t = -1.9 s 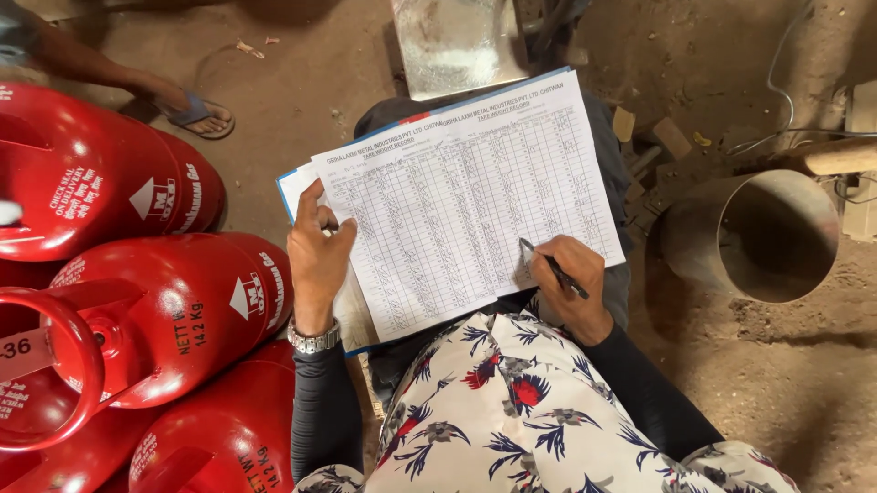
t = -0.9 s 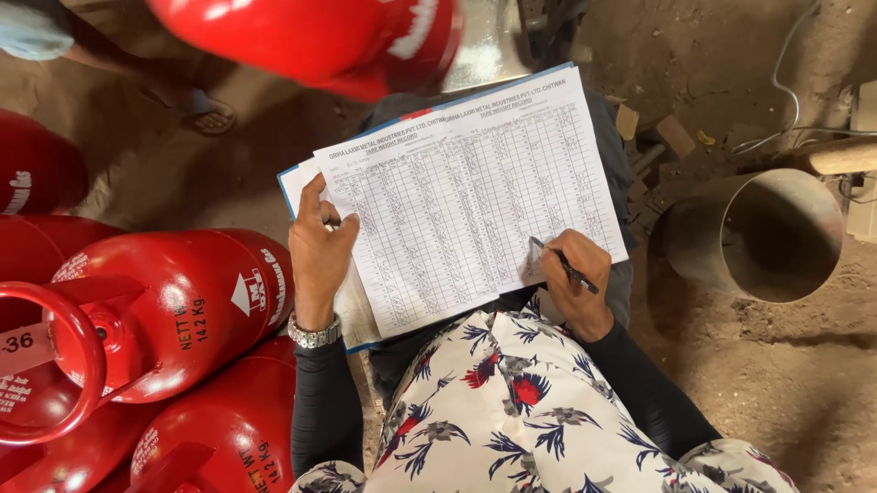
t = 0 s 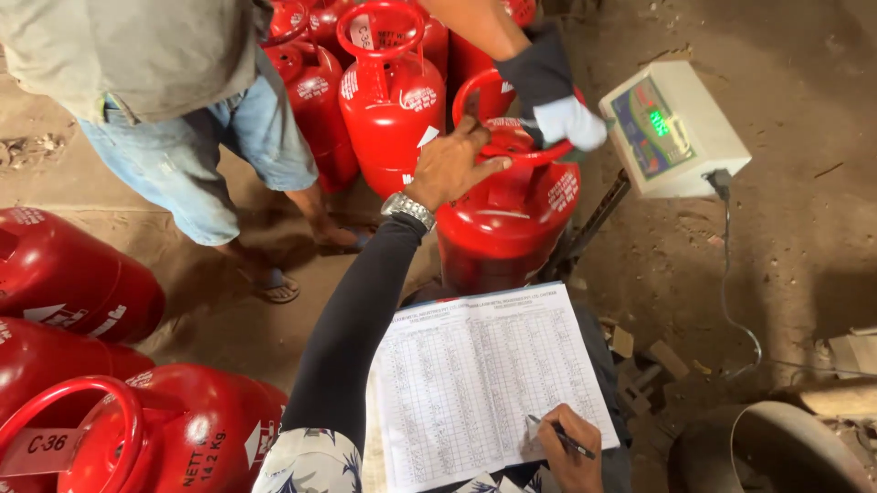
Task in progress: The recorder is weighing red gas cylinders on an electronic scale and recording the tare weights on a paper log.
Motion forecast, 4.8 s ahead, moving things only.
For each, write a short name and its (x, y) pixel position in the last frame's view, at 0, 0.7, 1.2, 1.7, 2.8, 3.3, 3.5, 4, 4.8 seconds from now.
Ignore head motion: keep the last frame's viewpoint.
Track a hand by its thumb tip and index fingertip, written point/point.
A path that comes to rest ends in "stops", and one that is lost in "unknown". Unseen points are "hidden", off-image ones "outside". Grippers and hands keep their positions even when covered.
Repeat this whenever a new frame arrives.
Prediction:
black pen: (563, 437) (557, 433) (559, 425) (506, 374) (475, 330) (473, 333) (470, 329) (478, 392) (489, 391)
small white chalk piece: hidden hidden hidden hidden (551, 188) (554, 195) (559, 231) hidden hidden
left hand: (507, 163)/(484, 139) (520, 158)/(489, 136) (459, 169)/(453, 163) (517, 354)/(528, 361) (487, 326)/(480, 335) (485, 329)/(481, 333) (482, 326)/(478, 331) (453, 347)/(489, 342) (384, 381)/(365, 368)
right hand: (544, 422)/(551, 433) (539, 418)/(542, 427) (540, 410)/(537, 412) (512, 395)/(521, 368) (550, 188)/(550, 185) (554, 195)/(557, 196) (561, 241)/(560, 237) (472, 387)/(469, 371) (475, 392)/(470, 378)

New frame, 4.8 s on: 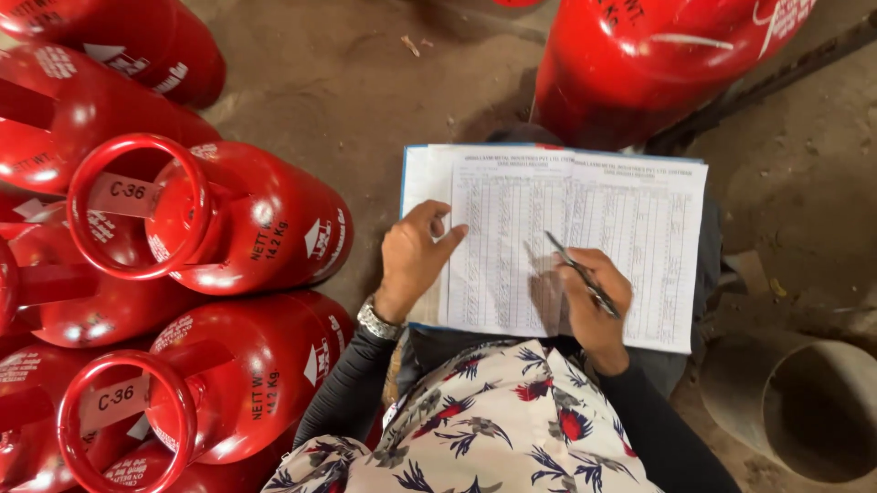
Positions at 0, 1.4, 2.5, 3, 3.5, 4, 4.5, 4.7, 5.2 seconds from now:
black pen: (581, 274) (541, 283) (564, 284) (625, 272) (621, 245) (617, 221) (614, 201) (601, 206) (598, 207)
small white chalk piece: hidden hidden hidden (485, 223) (527, 208) (577, 190) (636, 168) (620, 172) hidden
left hand: (464, 229)/(446, 210) (465, 232)/(449, 238) (465, 234)/(448, 238) (491, 198)/(502, 193) (516, 261)/(528, 265) (628, 237)/(637, 238) (629, 207)/(622, 200) (615, 213)/(608, 206) (612, 217)/(605, 208)
right hand: (565, 270)/(564, 255) (517, 265)/(523, 267) (539, 266)/(540, 274) (616, 257)/(617, 245) (588, 229)/(598, 215) (605, 133)/(595, 120) (636, 174)/(635, 162) (621, 175)/(618, 164) (617, 176)/(616, 166)

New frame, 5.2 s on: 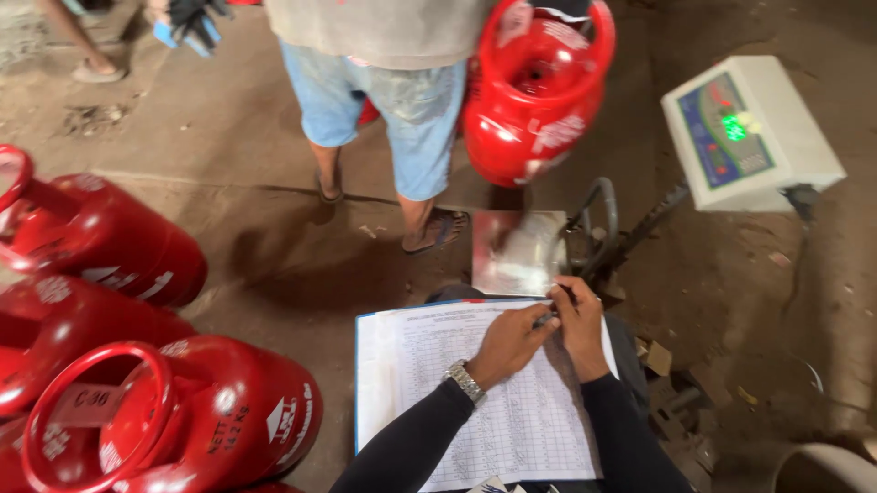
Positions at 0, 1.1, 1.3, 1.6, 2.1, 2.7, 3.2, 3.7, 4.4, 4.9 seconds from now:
red gas cylinder: (110, 244) (110, 244) (110, 244) (110, 244) (110, 244) (110, 244) (110, 244) (110, 244) (110, 244) (527, 190)
left hand: (558, 323)/(552, 316) (559, 324)/(554, 319) (561, 325)/(556, 318) (562, 329)/(557, 322) (551, 326)/(547, 315) (553, 326)/(550, 312) (554, 325)/(548, 313) (556, 325)/(552, 318) (486, 208)/(485, 200) (521, 142)/(508, 127)

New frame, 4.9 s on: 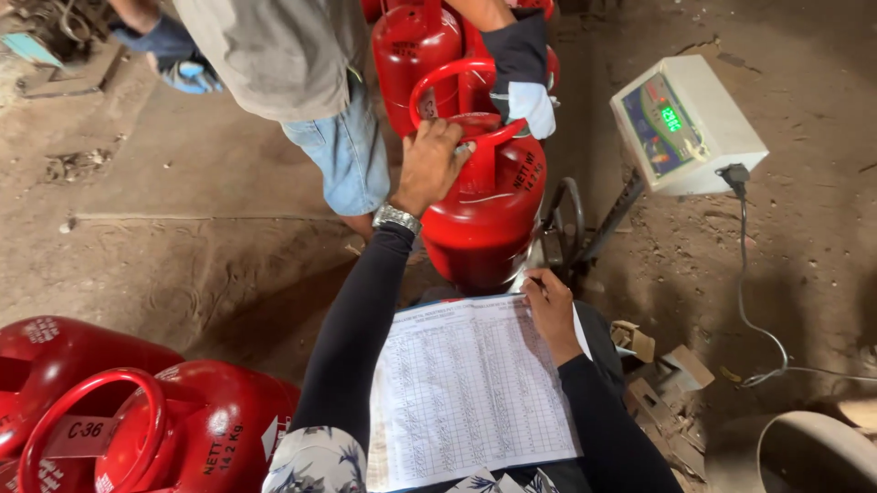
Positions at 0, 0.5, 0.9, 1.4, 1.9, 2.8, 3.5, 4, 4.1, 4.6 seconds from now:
black pen: hidden hidden hidden (470, 312) (483, 312) (479, 303) (475, 360) (428, 370) (436, 373) (435, 375)
small white chalk piece: hidden hidden hidden (528, 269) (517, 187) (518, 217) hidden hidden hidden hidden
left hand: (474, 149)/(460, 137) (478, 146)/(464, 134) (430, 190)/(435, 181) (485, 305)/(490, 318) (494, 306)/(496, 315) (491, 299)/(488, 299) (435, 349)/(454, 348) (390, 361)/(328, 329) stops
right hand: (527, 281)/(524, 276) (525, 278)/(522, 272) (525, 277)/(521, 273) (530, 268)/(527, 258) (518, 189)/(521, 185) (520, 222)/(519, 217) (467, 371)/(465, 360) (410, 369)/(407, 361) (415, 370)/(414, 366) (414, 371)/(416, 373)

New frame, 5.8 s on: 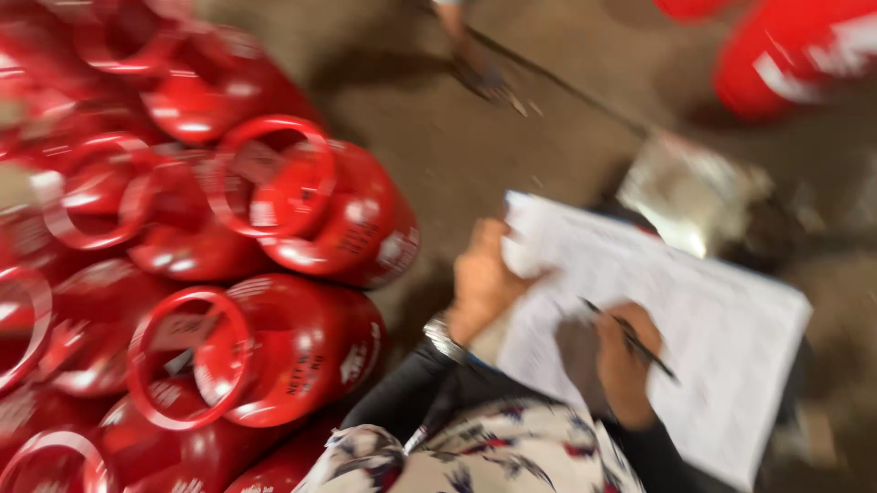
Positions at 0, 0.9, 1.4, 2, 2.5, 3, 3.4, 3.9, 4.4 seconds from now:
black pen: (629, 338) (656, 280) (676, 313) (677, 313) (673, 316) (674, 317) (670, 317) (657, 306) hidden
left hand: (548, 271)/(502, 213) (677, 289)/(677, 297) (682, 331)/(674, 316) (681, 334)/(674, 318) (682, 337)/(673, 317) (680, 339)/(674, 320) (677, 337)/(672, 315) (677, 324)/(666, 318) (690, 153)/(702, 109)
right hand: (605, 317)/(605, 323) (721, 295)/(724, 299) (726, 298)/(723, 303) (723, 298)/(720, 296) (721, 296)/(718, 296) (718, 296)/(717, 296) (714, 294)/(714, 291) (714, 296)/(712, 290) (709, 292)/(706, 287)

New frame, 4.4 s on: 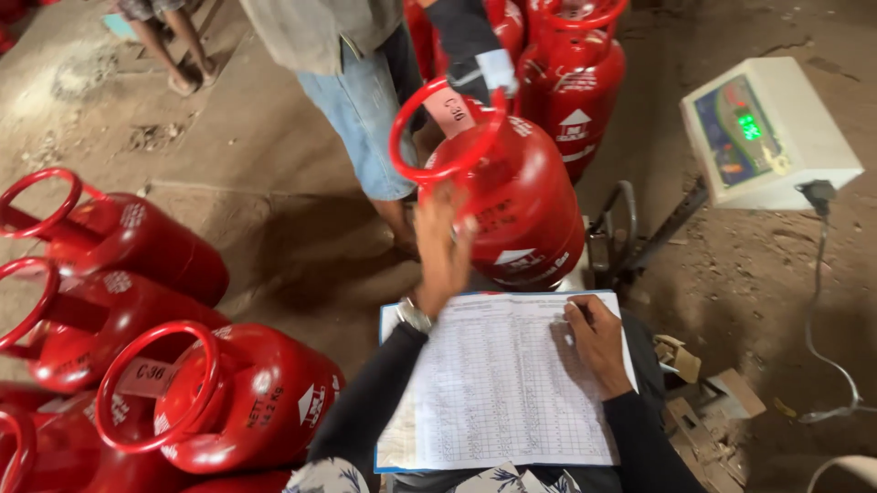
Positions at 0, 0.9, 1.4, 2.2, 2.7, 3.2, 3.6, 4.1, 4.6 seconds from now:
black pen: hidden hidden hidden hidden (509, 308) (517, 315) (516, 321) (509, 314) (516, 354)
small white chalk piece: hidden hidden hidden hidden (578, 286) (584, 172) (587, 195) (591, 220) hidden
red gas cylinder: (504, 192) (553, 187) (549, 194) (534, 183) stops
left hand: (474, 219)/(467, 191) (547, 137)/(537, 118) (591, 146)/(570, 137) (514, 234)/(529, 245) (526, 306)/(529, 316) (534, 314)/(532, 319) (533, 318)/(530, 324) (525, 309)/(527, 314) (505, 319)/(538, 329)
right hand: (568, 305)/(566, 303) (571, 306)/(570, 305) (567, 305)/(564, 305) (567, 301)/(562, 290) (579, 291)/(581, 274) (586, 179)/(588, 173) (586, 195)/(589, 194) (588, 224)/(592, 220) (516, 357)/(513, 343)

